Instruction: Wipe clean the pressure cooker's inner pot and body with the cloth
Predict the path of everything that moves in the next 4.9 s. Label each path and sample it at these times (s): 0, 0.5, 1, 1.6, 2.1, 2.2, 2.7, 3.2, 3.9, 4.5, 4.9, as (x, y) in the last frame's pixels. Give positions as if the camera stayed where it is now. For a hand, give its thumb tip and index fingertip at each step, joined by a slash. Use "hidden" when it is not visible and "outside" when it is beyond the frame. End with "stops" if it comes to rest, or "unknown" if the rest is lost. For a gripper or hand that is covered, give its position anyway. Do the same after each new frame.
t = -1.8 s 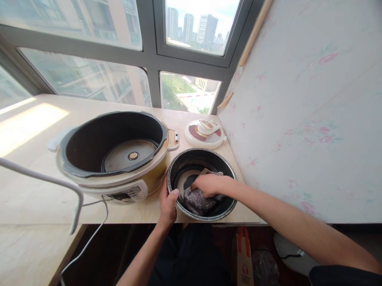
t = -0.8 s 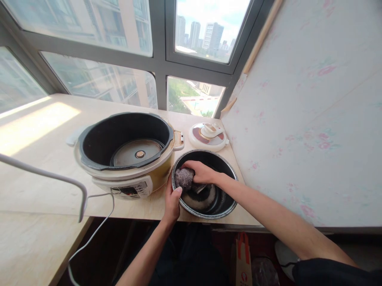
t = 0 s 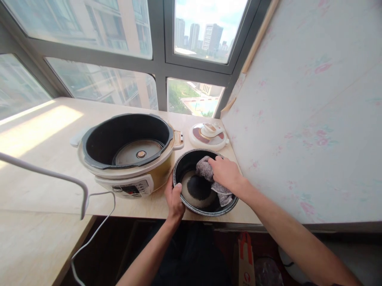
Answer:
black-lined golden inner pot: (206, 183) (206, 182) (206, 182) (207, 183) (208, 183) (209, 184) (210, 185) (209, 181) (209, 181) (213, 177) (219, 178)
mottled gray-purple cloth: (211, 176) (190, 187) (204, 199) (222, 172) (261, 188) (253, 208) (229, 226) (190, 214) (174, 196) (183, 196) (183, 192)
left hand: (180, 182)/(180, 168) (178, 183)/(178, 169) (178, 182)/(178, 169) (179, 182)/(179, 169) (178, 182)/(182, 172) (179, 182)/(183, 174) (180, 183)/(183, 173) (170, 188)/(183, 182) (168, 198)/(163, 190) (188, 187)/(181, 179) (185, 179)/(184, 177)
right hand: (217, 170)/(210, 165) (194, 192)/(188, 183) (218, 200)/(201, 198) (232, 168)/(224, 166) (251, 197)/(260, 194) (241, 210)/(253, 208) (213, 228)/(230, 216) (189, 222)/(192, 204) (217, 206)/(213, 187) (219, 206)/(223, 204) (234, 191)/(236, 204)

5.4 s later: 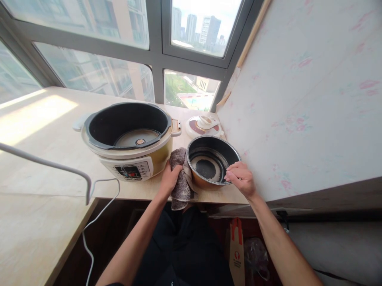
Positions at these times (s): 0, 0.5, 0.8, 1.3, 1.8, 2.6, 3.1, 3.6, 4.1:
mottled gray-purple cloth: (182, 177) (189, 186) (184, 182) (188, 189) (190, 189) (186, 186) (187, 190) (182, 184) (182, 187)
left hand: (180, 165)/(178, 160) (187, 169)/(179, 161) (182, 159)/(181, 155) (180, 168)/(179, 164) (178, 170)/(178, 166) (176, 169)/(177, 163) (177, 175)/(174, 166) (173, 163)/(173, 161) (171, 170)/(173, 167)
right hand: (228, 172)/(227, 181) (228, 176)/(230, 161) (230, 171)/(228, 156) (231, 161)/(225, 149) (225, 170)/(228, 162) (227, 159)/(227, 155) (223, 161)/(225, 153) (230, 167)/(224, 154) (224, 149)/(224, 147)

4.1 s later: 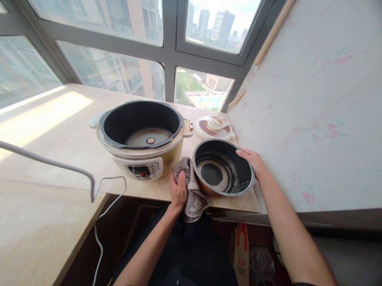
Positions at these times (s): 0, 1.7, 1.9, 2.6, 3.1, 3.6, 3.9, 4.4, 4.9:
mottled gray-purple cloth: (192, 189) (192, 186) (193, 188) (192, 185) (193, 182) (195, 184) (199, 194) (203, 208) (202, 196)
left hand: (181, 171)/(183, 168) (184, 161)/(189, 160) (171, 162)/(193, 161) (190, 164)/(187, 157) (190, 160)/(188, 155) (188, 162)/(187, 158) (194, 175)/(189, 168) (197, 189)/(190, 180) (190, 183)/(183, 170)
right hand: (236, 152)/(236, 150) (241, 156)/(239, 153) (253, 155)/(245, 156) (247, 179)/(242, 161) (243, 165)/(233, 150) (236, 157)/(228, 145) (236, 157)/(229, 147) (234, 160)/(232, 153) (237, 167)/(237, 161)

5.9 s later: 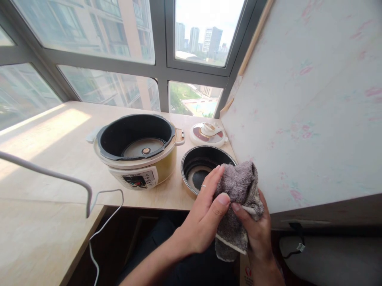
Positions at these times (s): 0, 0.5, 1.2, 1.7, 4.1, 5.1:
black-lined golden inner pot: (206, 169) (210, 172) (222, 179) (222, 177) (230, 160) (217, 159)
mottled gray-purple cloth: (239, 202) (263, 211) (250, 210) (267, 179) hidden hidden
left hand: (223, 196)/(224, 169) (215, 202)/(216, 201) (206, 172)/(209, 173) (199, 165)/(195, 178) (205, 166)/(207, 168) (197, 176)/(199, 177)
right hand: (232, 201)/(242, 184) (264, 208)/(276, 199) (239, 220)/(269, 204) (259, 182)/(275, 173) unknown

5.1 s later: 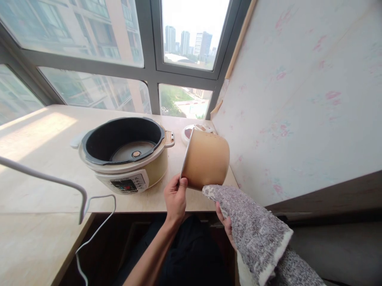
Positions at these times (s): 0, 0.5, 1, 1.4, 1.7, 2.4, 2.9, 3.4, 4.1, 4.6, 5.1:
black-lined golden inner pot: (205, 160) (198, 176) (195, 170) (196, 164) (197, 163) (201, 166) (199, 160) (200, 157) stops
mottled gray-purple cloth: hidden (240, 185) (230, 163) (225, 195) (231, 197) (227, 203) (225, 200) (210, 187) (168, 150) (63, 120) (118, 117)
left hand: (186, 177)/(189, 178) (185, 189)/(189, 187) (185, 186)/(192, 184) (192, 180)/(200, 179) (194, 180)/(203, 181) (197, 186)/(206, 188) (197, 178)/(204, 179) (201, 175)/(204, 174) (160, 176)/(154, 134) (76, 120)/(97, 118) (113, 122)/(107, 116)

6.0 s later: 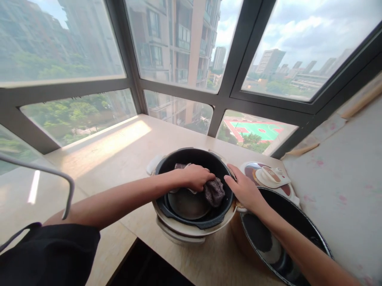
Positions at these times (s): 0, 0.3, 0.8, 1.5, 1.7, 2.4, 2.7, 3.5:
mottled gray-purple cloth: (209, 188) (204, 206) (194, 205) (200, 179) (196, 179) (205, 206) (199, 207) (198, 194)
left hand: (200, 187)/(211, 182) (195, 197)/(211, 203) (184, 208)/(190, 200) (191, 179)/(196, 173) (191, 188)/(193, 174) (195, 211)/(200, 204) (189, 207)/(196, 207) (202, 183)/(207, 180)

